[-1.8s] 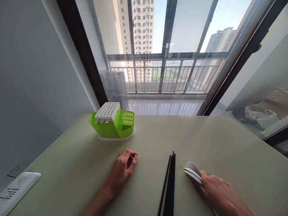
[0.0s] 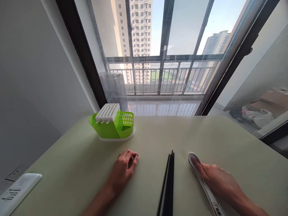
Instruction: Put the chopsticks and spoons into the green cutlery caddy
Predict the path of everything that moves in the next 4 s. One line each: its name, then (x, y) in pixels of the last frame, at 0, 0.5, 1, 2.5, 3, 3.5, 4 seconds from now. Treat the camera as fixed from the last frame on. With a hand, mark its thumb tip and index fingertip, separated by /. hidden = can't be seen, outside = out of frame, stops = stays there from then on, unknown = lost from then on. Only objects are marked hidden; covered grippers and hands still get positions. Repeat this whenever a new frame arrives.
bunch of white spoons: (204, 181) (201, 181) (200, 181) (195, 181) stops
green cutlery caddy: (112, 124) (112, 124) (112, 124) (162, 124) stops
left hand: (137, 157)/(139, 159) (137, 158)/(139, 159) (137, 158)/(139, 158) (173, 127)/(172, 115) (154, 146)/(157, 138) (138, 160)/(141, 163) (141, 165)/(144, 169)
right hand: (193, 160)/(202, 181) (191, 161)/(200, 181) (190, 164)/(198, 176) (214, 178)/(214, 184) (215, 177)/(213, 183) (216, 180)/(214, 186) (220, 189)/(217, 195)

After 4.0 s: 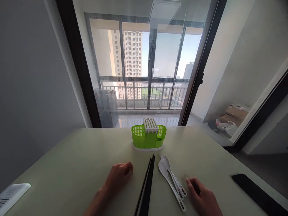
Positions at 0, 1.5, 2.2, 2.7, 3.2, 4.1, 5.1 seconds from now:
left hand: (128, 170)/(131, 173) (127, 169)/(131, 170) (128, 168)/(131, 171) (128, 169)/(132, 171) (128, 169)/(132, 171) (130, 171)/(134, 173) (144, 184)/(145, 176)

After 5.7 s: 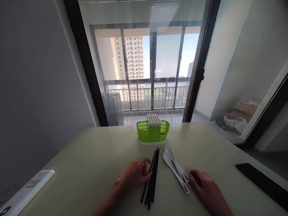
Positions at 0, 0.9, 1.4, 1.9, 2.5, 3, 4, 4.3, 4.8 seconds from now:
pair of black chopsticks: (149, 175) (148, 175) (146, 176) (142, 169) (135, 159) (139, 157) (142, 155) (141, 155) (139, 156)
left hand: (149, 174)/(151, 166) (150, 178)/(151, 167) (148, 177)/(152, 167) (142, 170)/(147, 160) (131, 161)/(135, 160) (132, 162)/(139, 160) (146, 160)/(148, 158) (145, 164)/(147, 160) (143, 167)/(145, 164)
right hand: (189, 175)/(189, 178) (189, 176)/(189, 178) (189, 175)/(189, 178) (189, 176)/(189, 178) (190, 177)/(190, 178) (172, 163)/(173, 166) (141, 146)/(146, 153) (139, 148)/(143, 153) (136, 149)/(140, 154)

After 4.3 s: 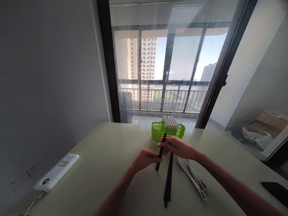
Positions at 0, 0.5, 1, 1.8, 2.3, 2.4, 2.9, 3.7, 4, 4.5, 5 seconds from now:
pair of black chopsticks: (161, 152) (159, 152) (158, 154) (159, 151) (159, 150) (159, 150) (166, 115) (161, 122) stops
left hand: (162, 161)/(163, 158) (160, 163)/(161, 162) (160, 164)/(161, 162) (159, 164)/(159, 161) (159, 164)/(158, 162) (160, 164)/(159, 162) (142, 140)/(150, 146) (137, 139)/(145, 152) (138, 139)/(145, 153) (160, 159)/(155, 166) (169, 180)/(162, 180)
right hand: (160, 144)/(163, 150) (158, 145)/(159, 150) (157, 138)/(163, 146) (160, 136)/(163, 143) (161, 135)/(166, 141) (160, 135)/(166, 141) (173, 101)/(175, 106) (161, 112)/(162, 114) (163, 113)/(165, 110) (152, 140)/(150, 140) unknown

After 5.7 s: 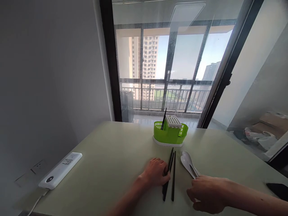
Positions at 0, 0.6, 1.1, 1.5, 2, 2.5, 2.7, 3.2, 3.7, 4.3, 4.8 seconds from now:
pair of black chopsticks: (168, 171) (159, 162) (160, 156) (164, 150) (166, 142) (168, 141) (169, 141) (169, 149) (168, 149) (170, 116) (164, 117)
left hand: (168, 175)/(165, 174) (159, 164)/(158, 164) (157, 158)/(156, 158) (159, 151)/(159, 155) (159, 149)/(161, 153) (160, 149)/(161, 152) (163, 151)/(163, 154) (169, 158)/(168, 159) (168, 160)/(168, 159) (148, 143)/(156, 145) (148, 143)/(155, 148)
right hand: (200, 209)/(200, 207) (199, 206)/(200, 208) (198, 205)/(199, 206) (185, 186)/(189, 191) (174, 134)/(176, 137) (173, 129)/(173, 134) (174, 130)/(175, 138) (171, 139)/(172, 144) (169, 139)/(172, 143) (179, 100)/(180, 104) (166, 103)/(167, 106)

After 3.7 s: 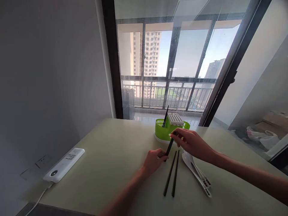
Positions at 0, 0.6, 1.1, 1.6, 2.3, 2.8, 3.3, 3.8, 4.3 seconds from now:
pair of black chopsticks: (170, 146) (173, 113) (166, 114) (165, 118) (156, 119) stops
pair of black chopsticks: (173, 173) (173, 173) (173, 173) (173, 173) (173, 173) (158, 155) (159, 151) (157, 134) (160, 140)
left hand: (169, 156)/(169, 156) (149, 140)/(157, 142) (149, 140)/(156, 145) (150, 141)/(157, 147) (177, 179)/(167, 166) (158, 156)/(156, 155) (157, 152)/(157, 152) (155, 142)/(161, 144) (161, 146)/(165, 146)
right hand: (171, 136)/(174, 140) (182, 97)/(183, 101) (168, 100)/(170, 103) (166, 106)/(167, 107) (158, 127)/(159, 128) (164, 121)/(167, 122) (166, 121)/(168, 123) (160, 113)/(161, 119) (156, 129)/(160, 133)

